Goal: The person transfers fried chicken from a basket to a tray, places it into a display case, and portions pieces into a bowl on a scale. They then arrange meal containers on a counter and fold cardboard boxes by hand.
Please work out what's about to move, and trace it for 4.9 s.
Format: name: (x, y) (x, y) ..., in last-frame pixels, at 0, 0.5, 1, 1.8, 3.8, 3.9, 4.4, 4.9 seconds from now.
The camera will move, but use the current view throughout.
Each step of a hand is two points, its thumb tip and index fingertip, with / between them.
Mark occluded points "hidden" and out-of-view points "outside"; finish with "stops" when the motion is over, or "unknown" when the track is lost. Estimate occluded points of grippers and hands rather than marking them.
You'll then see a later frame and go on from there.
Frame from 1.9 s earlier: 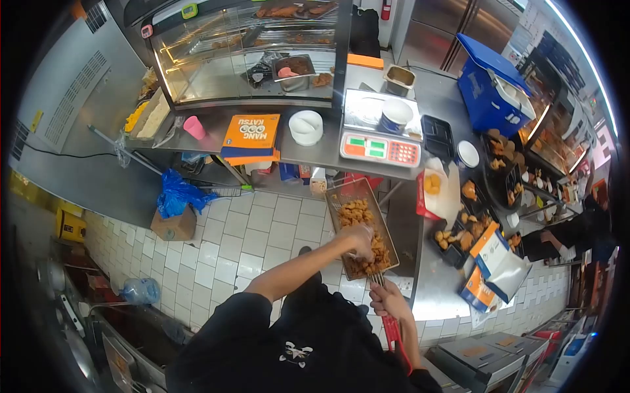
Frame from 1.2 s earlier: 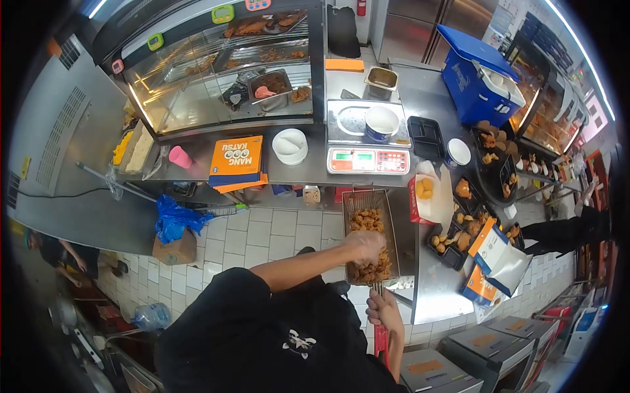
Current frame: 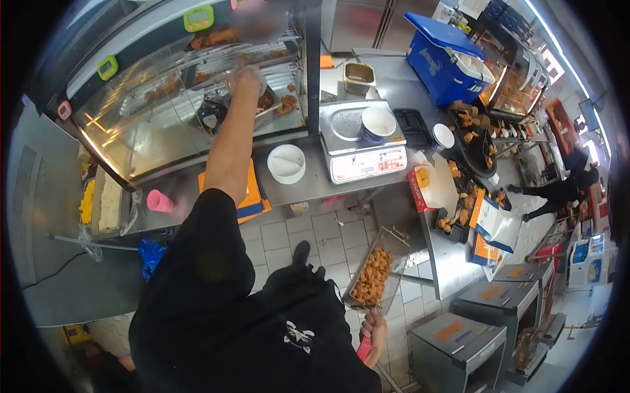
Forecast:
wire fry basket with red handle: (377, 272) (390, 289) (390, 287) (406, 301) (330, 209) (336, 200) (298, 237) (201, 297)
shallow rectangular steel tray: (234, 67) (234, 67) (234, 67) hidden (240, 6) (254, 7) (253, 5) (249, 35)
pile of fried chicken pieces: (372, 276) (385, 292) (384, 290) (402, 306) (326, 209) (330, 199) (292, 235) (198, 291)
left hand: (250, 60)/(250, 67) (209, 76)/(212, 79) (212, 70)/(214, 72) (316, 127)/(312, 115) (250, 8)/(239, 3) (259, 9)/(251, 1) (237, 8)/(244, 13) (215, 42)/(226, 43)
right hand: (374, 309)/(374, 313) (387, 319)/(385, 322) (382, 319)/(382, 322) (380, 310)/(374, 320) (301, 238)/(294, 240) (299, 223)/(290, 227) (247, 242)/(240, 243) (168, 279)/(165, 278)

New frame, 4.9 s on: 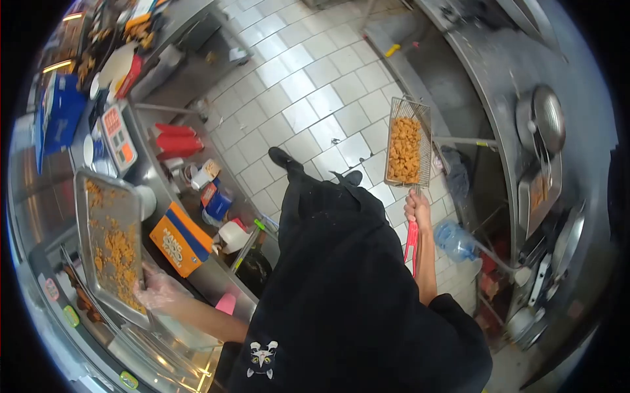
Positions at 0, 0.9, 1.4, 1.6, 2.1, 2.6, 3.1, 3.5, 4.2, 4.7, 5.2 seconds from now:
wire fry basket with red handle: (408, 143) (446, 259) (452, 273) (457, 272) (475, 266) (472, 304) (468, 349) (472, 335) (497, 346) (498, 353) (475, 381)
shallow rectangular steel tray: (113, 246) (548, 267) (556, 241) (555, 221) (551, 214) (533, 267) (478, 287) (468, 310) (489, 323) (497, 324) (480, 325)
pile of fried chicken pieces: (405, 150) (441, 258) (449, 272) (455, 271) (473, 265) (471, 302) (464, 348) (469, 337) (491, 328) (493, 324) (476, 324)
left hand: (136, 279)/(131, 267) (541, 246)/(537, 246) (540, 230)/(541, 233) (537, 221)/(537, 224) (535, 215)/(538, 221) (530, 238)/(529, 237) (487, 275)/(480, 269) (480, 295)/(476, 282) (499, 306)/(495, 299) (512, 307)/(504, 304) (501, 305)/(488, 309)
right hand: (411, 190)/(412, 194) (421, 272)/(417, 274) (433, 286)/(430, 285) (440, 288)/(438, 287) (458, 285)/(457, 284) (450, 322)/(447, 321) (435, 358)/(429, 360) (429, 337)/(426, 338) (436, 348)/(440, 348) (442, 345)/(448, 347) (443, 346)/(439, 350)

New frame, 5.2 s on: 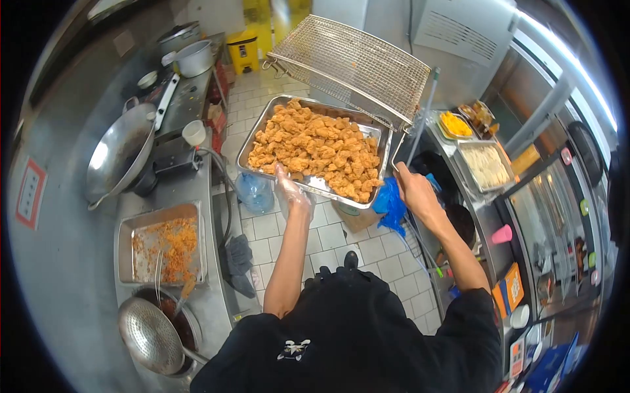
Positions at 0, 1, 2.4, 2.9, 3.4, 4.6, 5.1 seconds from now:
wire fry basket with red handle: (349, 71) (436, 286) hidden hidden hidden hidden hidden
shallow rectangular steel tray: (314, 150) (404, 225) hidden hidden hidden (491, 361) (501, 366)
pile of fried chicken pieces: (315, 149) (406, 226) hidden hidden hidden (495, 362) (504, 365)
left hand: (275, 165)/(287, 157) (370, 186)/(370, 183) unknown
right hand: (397, 178)/(402, 175) (430, 334)/(425, 339) unknown

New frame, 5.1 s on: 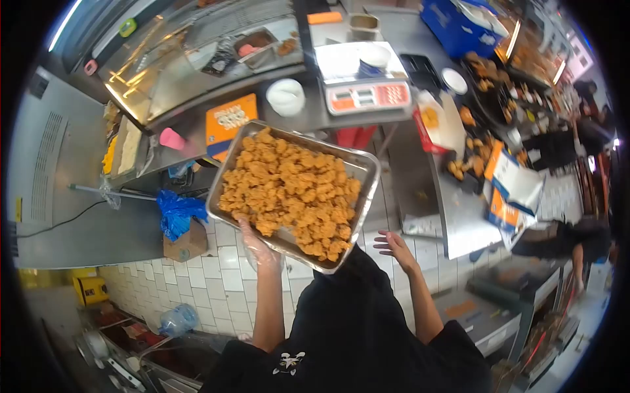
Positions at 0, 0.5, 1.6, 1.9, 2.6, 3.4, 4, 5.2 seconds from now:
shallow rectangular steel tray: (293, 195) (302, 202) (290, 181) (295, 182) (299, 140) stops
pile of fried chicken pieces: (290, 194) (296, 216) (293, 189) (303, 191) (317, 143) stops
left hand: (238, 217)/(250, 203) (226, 206)/(236, 186) (287, 201)/(280, 182) (292, 206)/(284, 195) (374, 173)/(368, 151) (425, 151)/(427, 144) (326, 155)/(321, 141) (331, 135)/(319, 123)
right hand: (389, 235)/(380, 233) (339, 252)/(343, 228) (331, 215)/(328, 194) (333, 215)/(330, 194) (336, 193)/(324, 181) (430, 219)/(424, 218) (409, 210)/(403, 211) (402, 211)/(398, 211)

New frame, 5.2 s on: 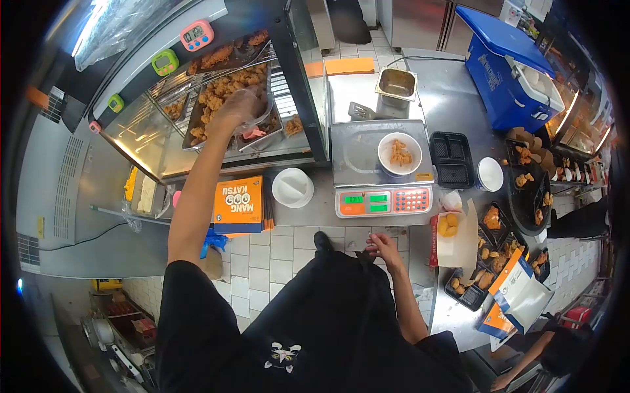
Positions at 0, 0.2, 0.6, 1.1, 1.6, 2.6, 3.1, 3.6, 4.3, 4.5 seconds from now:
blue and white paper bowl: (400, 154) (400, 154) (400, 154) (400, 154) (400, 154) (400, 161) (456, 216) (558, 283) (585, 263) (586, 268)
left hand: (262, 100)/(259, 92) (261, 100)/(260, 96) (288, 83)/(289, 79) (352, 110)/(347, 102) (258, 106)/(259, 97) (327, 139)/(335, 130) (397, 199)/(400, 194) (398, 251)/(399, 248) (381, 285)/(380, 282) (386, 293)/(385, 290)
right hand: (373, 235)/(370, 236) (374, 235)/(372, 236) (390, 234)/(387, 235) (404, 244)/(403, 243) (394, 228)/(395, 226) (408, 183)/(407, 180) (452, 242)/(454, 236) (554, 290)/(551, 288) (584, 266)/(578, 269) (585, 271)/(580, 272)

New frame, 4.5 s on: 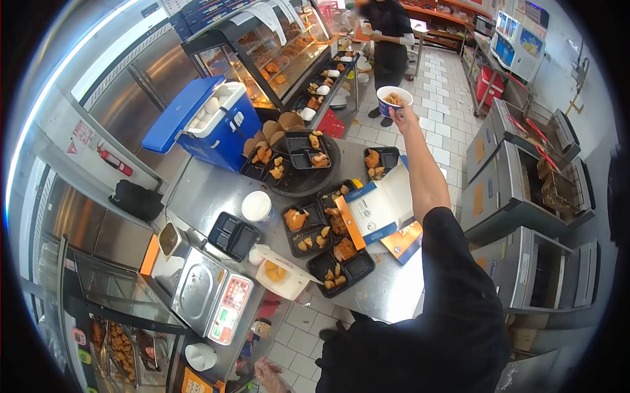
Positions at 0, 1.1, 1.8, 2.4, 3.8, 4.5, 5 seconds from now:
blue and white paper bowl: (395, 100) (366, 111) (352, 141) (377, 117) (196, 284) stops
left hand: (260, 363)/(268, 359) (355, 370)/(357, 367) (381, 375)/(383, 372) (376, 376)/(379, 374) (127, 366)/(131, 360) (218, 345)/(232, 345) (430, 233)/(428, 233)
right hand: (399, 102)/(400, 108) (371, 114)/(381, 109) (365, 153)/(364, 135) (392, 137)/(394, 119) (400, 317)/(402, 316) (421, 299)/(420, 298) (437, 202)/(438, 189)

